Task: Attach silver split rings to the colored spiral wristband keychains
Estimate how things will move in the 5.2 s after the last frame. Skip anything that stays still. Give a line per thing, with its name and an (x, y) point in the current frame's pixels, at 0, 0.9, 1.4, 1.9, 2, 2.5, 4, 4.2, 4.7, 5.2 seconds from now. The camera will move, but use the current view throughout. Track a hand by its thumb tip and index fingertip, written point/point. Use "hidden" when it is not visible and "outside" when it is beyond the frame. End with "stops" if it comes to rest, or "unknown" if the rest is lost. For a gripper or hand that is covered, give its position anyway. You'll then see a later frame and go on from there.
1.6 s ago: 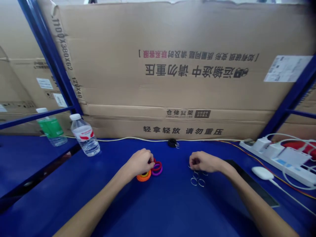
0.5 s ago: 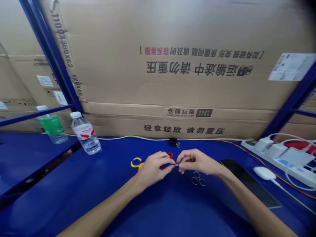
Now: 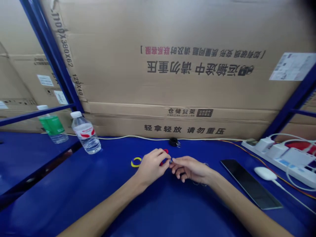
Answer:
red spiral wristband: (165, 153) (168, 158) stops
silver split ring: (171, 161) (175, 155) (175, 154) (174, 156) (175, 155) (174, 158) (172, 157) (172, 156) stops
left hand: (169, 160)/(171, 160) (171, 159)/(170, 153) stops
right hand: (173, 159)/(172, 167) (178, 155)/(177, 157) (177, 155)/(178, 157) (176, 156)/(177, 158) (176, 156)/(178, 158) (176, 158)/(175, 159) (174, 159)/(172, 157) (175, 156)/(173, 158) (174, 158)/(174, 157) (175, 157)/(175, 156)

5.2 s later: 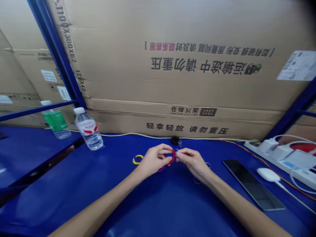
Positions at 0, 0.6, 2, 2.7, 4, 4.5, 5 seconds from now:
red spiral wristband: (171, 157) (172, 157) (174, 158) (174, 158) (173, 158) (172, 156) (164, 141)
silver split ring: (176, 153) (177, 154) (179, 155) (179, 155) (178, 156) (179, 155) (169, 144)
left hand: (173, 158)/(174, 152) (173, 159)/(175, 152) (173, 161)/(177, 154) (172, 161)/(177, 154) (173, 162)/(177, 157) (173, 162)/(178, 161) (169, 144)/(170, 140)

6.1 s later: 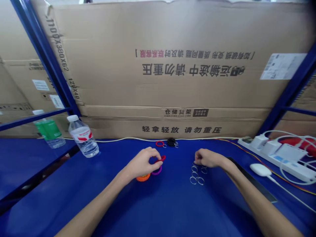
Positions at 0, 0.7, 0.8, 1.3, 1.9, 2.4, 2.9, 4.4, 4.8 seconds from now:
red spiral wristband: (160, 159) (163, 159) (164, 159) (164, 159) (161, 154) (162, 152) (168, 159) stops
silver split ring: (195, 163) (187, 160) (187, 160) (186, 160) (177, 158) (175, 152) (175, 158) (172, 156) (173, 156)
left hand: (162, 163)/(161, 163) (166, 165)/(164, 165) (166, 165)/(165, 165) (167, 166)/(164, 165) (164, 155)/(161, 156) (161, 149)/(165, 148) (168, 162)/(174, 157) (166, 163)/(171, 156) (165, 164)/(171, 155)
right hand: (196, 163)/(198, 164) (187, 158)/(189, 158) (186, 159)/(190, 159) (185, 161)/(188, 159) (174, 159)/(179, 159) (176, 149)/(174, 154) (175, 151)/(177, 159) (173, 154)/(173, 159) (174, 153)/(173, 158)

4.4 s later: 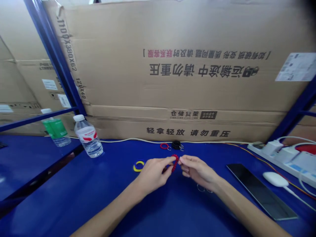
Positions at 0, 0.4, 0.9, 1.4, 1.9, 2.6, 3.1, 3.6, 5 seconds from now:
red spiral wristband: (174, 162) (174, 162) (173, 163) (166, 145) stops
purple spiral wristband: (164, 171) (164, 171) (164, 171) (164, 171) (165, 168) (178, 168) (182, 150) (172, 144) (177, 150)
silver split ring: (179, 161) (180, 160) (179, 157) (170, 147) stops
silver split ring: (202, 175) (202, 175) (202, 175) (202, 175) (202, 175) (201, 177) (193, 156) (185, 150) (181, 156)
left hand: (174, 168)/(179, 160) (173, 169)/(179, 160) (175, 171)/(178, 165) (169, 146)/(169, 143) (168, 169)/(165, 167) (175, 183)/(177, 182) (184, 167)/(181, 158) (173, 152)/(172, 150) (177, 165)/(177, 161)
right hand: (182, 159)/(181, 164) (182, 158)/(181, 163) (182, 156)/(180, 160) (181, 158)/(180, 164) (191, 157)/(189, 160) (200, 171)/(204, 173) (193, 153)/(193, 153) (185, 146)/(184, 152) (184, 151)/(182, 159)

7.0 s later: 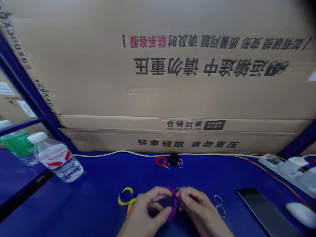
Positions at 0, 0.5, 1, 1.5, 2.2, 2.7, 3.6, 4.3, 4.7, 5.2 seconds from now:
purple spiral wristband: (171, 203) (172, 200) (170, 196) (172, 204) (174, 201) (168, 190) (161, 162) stops
orange spiral wristband: (132, 212) (132, 212) (132, 212) (132, 212) (132, 212) (132, 212) (136, 226) (169, 225) (172, 218) (169, 211)
silver split ring: (178, 192) (178, 193) (177, 192) (179, 200) (181, 195) (177, 191) (169, 170) stops
silver split ring: outside outside outside outside outside outside outside outside (194, 227) (185, 206)
left hand: (172, 211)/(174, 198) (172, 214)/(175, 198) (173, 213)/(179, 199) (173, 220)/(177, 205) (174, 219)/(177, 203) (170, 202)/(175, 198) outside/(140, 226) outside (176, 235)/(181, 226) (171, 223)/(175, 208)
right hand: (183, 196)/(178, 202) (183, 195)/(180, 203) (181, 192)/(179, 204) (182, 201)/(180, 212) (187, 202)/(186, 207) (185, 196)/(182, 203) (197, 187)/(197, 196) outside/(207, 234) (198, 229)/(197, 223) (184, 204)/(186, 208)

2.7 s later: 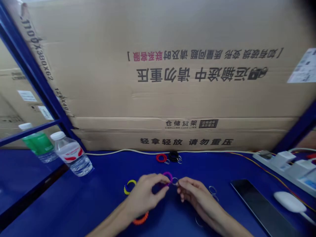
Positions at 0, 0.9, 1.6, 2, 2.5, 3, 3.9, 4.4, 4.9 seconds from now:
purple spiral wristband: (166, 179) (162, 157) stops
orange spiral wristband: (140, 216) (140, 210) (169, 209) (170, 203) (167, 198) stops
silver split ring: (175, 181) (168, 163) stops
silver split ring: (200, 221) (200, 221) (197, 218) (189, 208) (181, 191) (176, 190) stops
left hand: (168, 187)/(172, 184) (143, 215)/(144, 206) (166, 221)/(168, 219) (172, 211)/(177, 205) (169, 203)/(172, 192) (169, 206)/(172, 191) (169, 205)/(171, 190) (169, 204)/(170, 189) (168, 207)/(169, 189)
right hand: (180, 181)/(178, 187) (190, 173)/(190, 181) (203, 225)/(201, 215) (192, 210)/(191, 205) (180, 189)/(182, 193) (179, 188)/(179, 196) (175, 202)/(177, 198) (176, 197)/(175, 198) (176, 193)/(177, 198)

